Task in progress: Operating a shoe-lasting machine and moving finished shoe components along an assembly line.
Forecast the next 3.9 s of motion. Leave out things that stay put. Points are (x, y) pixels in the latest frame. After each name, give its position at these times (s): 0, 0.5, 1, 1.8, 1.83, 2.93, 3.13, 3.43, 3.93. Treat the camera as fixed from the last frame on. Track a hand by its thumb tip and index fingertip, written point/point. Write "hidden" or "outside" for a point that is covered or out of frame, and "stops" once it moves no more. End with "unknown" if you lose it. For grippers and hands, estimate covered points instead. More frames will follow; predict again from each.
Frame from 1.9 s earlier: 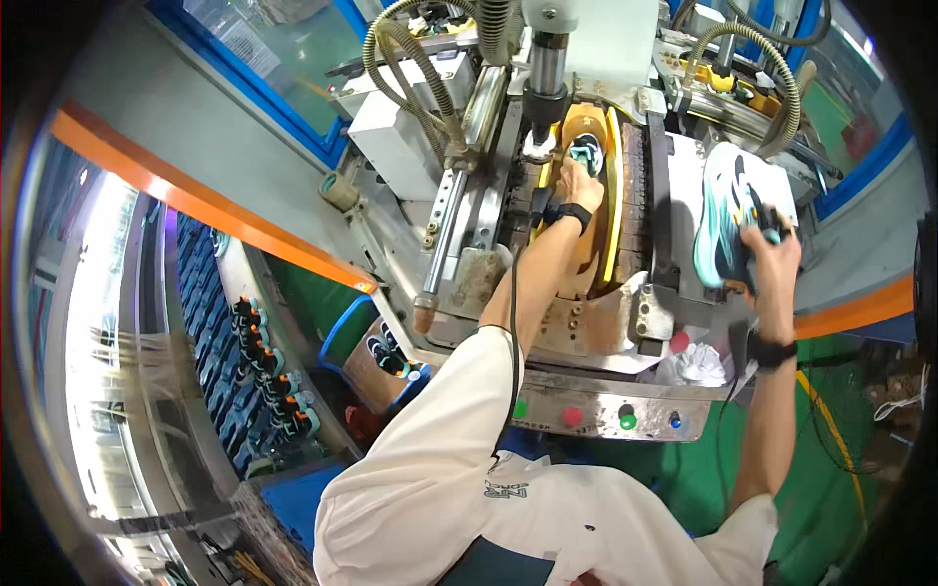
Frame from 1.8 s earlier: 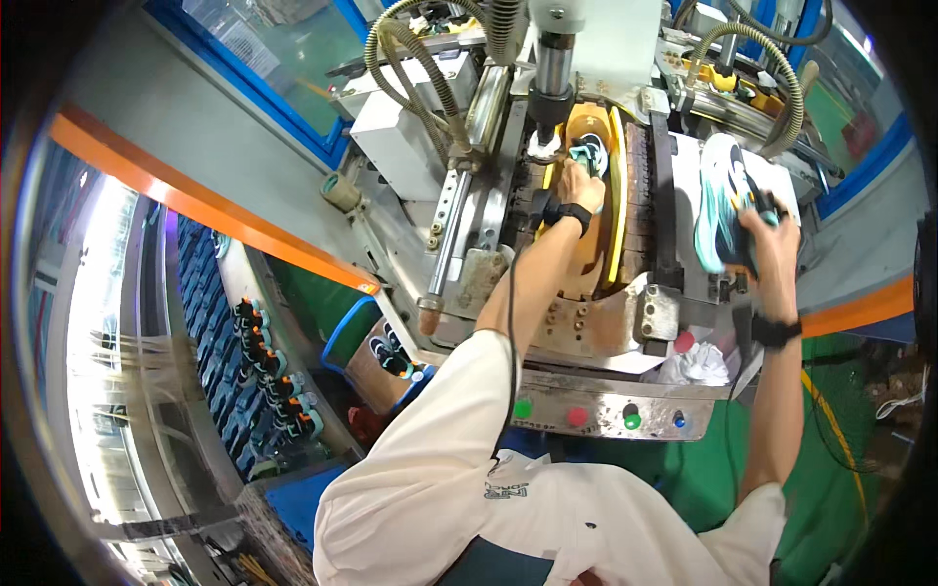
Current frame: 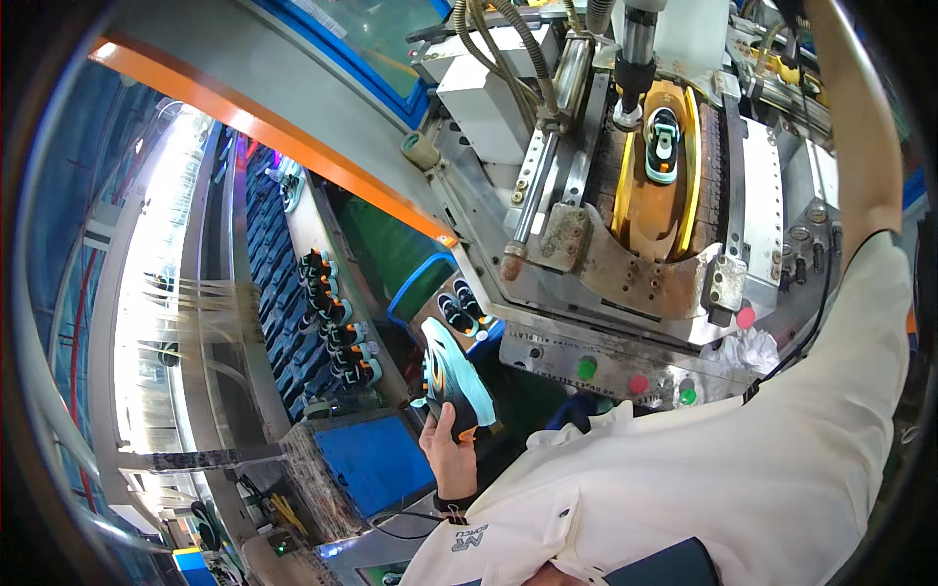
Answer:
black and turquoise sneaker: (453, 381) (458, 389) (489, 398) (472, 534) (472, 537) (489, 568) stops
black and turquoise sneaker: hidden hidden hidden hidden hidden hidden (218, 576) (261, 542) (623, 349)
left hand: (447, 407)/(448, 394) (454, 406)/(457, 395) (482, 441)/(479, 428) (455, 554)/(458, 553) (457, 557)/(460, 557) (461, 576)/outside (409, 566)/(407, 570) (323, 549)/(309, 515) (603, 365)/(600, 312)

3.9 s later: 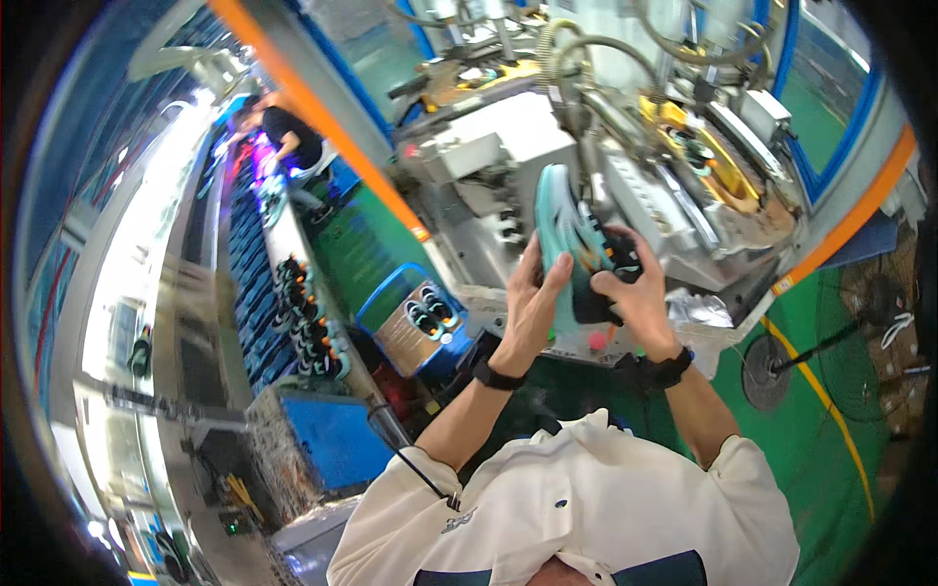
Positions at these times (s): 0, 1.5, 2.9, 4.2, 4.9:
black and turquoise sneaker: (695, 149) (409, 288) outside stops
black and turquoise sneaker: (577, 249) (613, 157) hidden hidden (668, 154)
black and turquoise sneaker: hidden hidden hidden (274, 477) (695, 222)
left hand: (562, 255)/(555, 230) (414, 357)/(410, 348) (431, 578)/outside (284, 468)/(325, 428) (641, 197)/(629, 191)
right hand: (596, 279)/(611, 231) (596, 145)/(612, 133) (161, 540)/(155, 548) (237, 401)/(237, 389) (704, 245)/(715, 221)

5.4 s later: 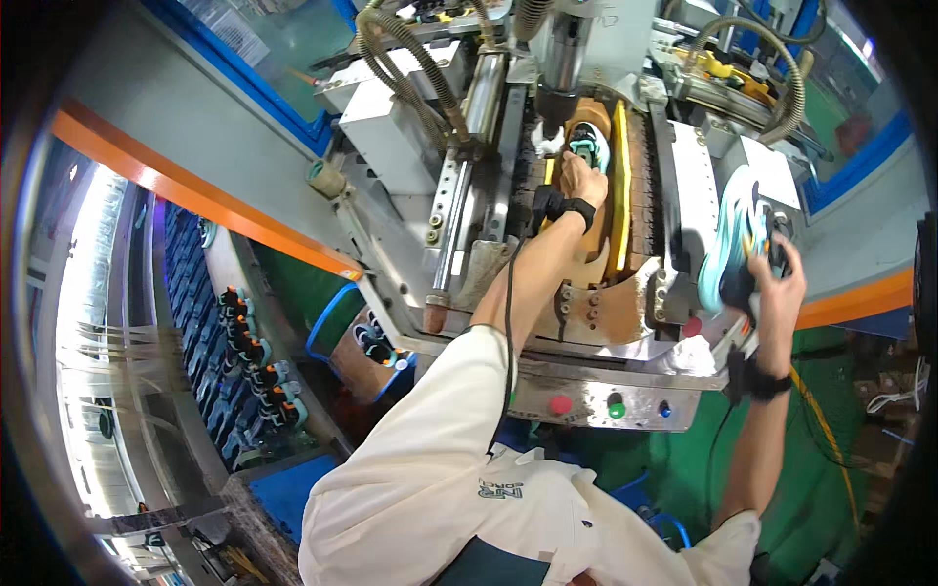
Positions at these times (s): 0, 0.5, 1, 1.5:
black and turquoise sneaker: (588, 151) (415, 323) (372, 457) (401, 546)
black and turquoise sneaker: (742, 246) (594, 165) (574, 183) (574, 183)
left hand: (589, 171)/(569, 159) (409, 376)/(413, 350) (390, 485)/(389, 471) (420, 542)/(417, 534)
right hand: (753, 253)/(762, 236) (582, 142)/(604, 139) (503, 315)/(503, 308) (494, 323)/(494, 319)

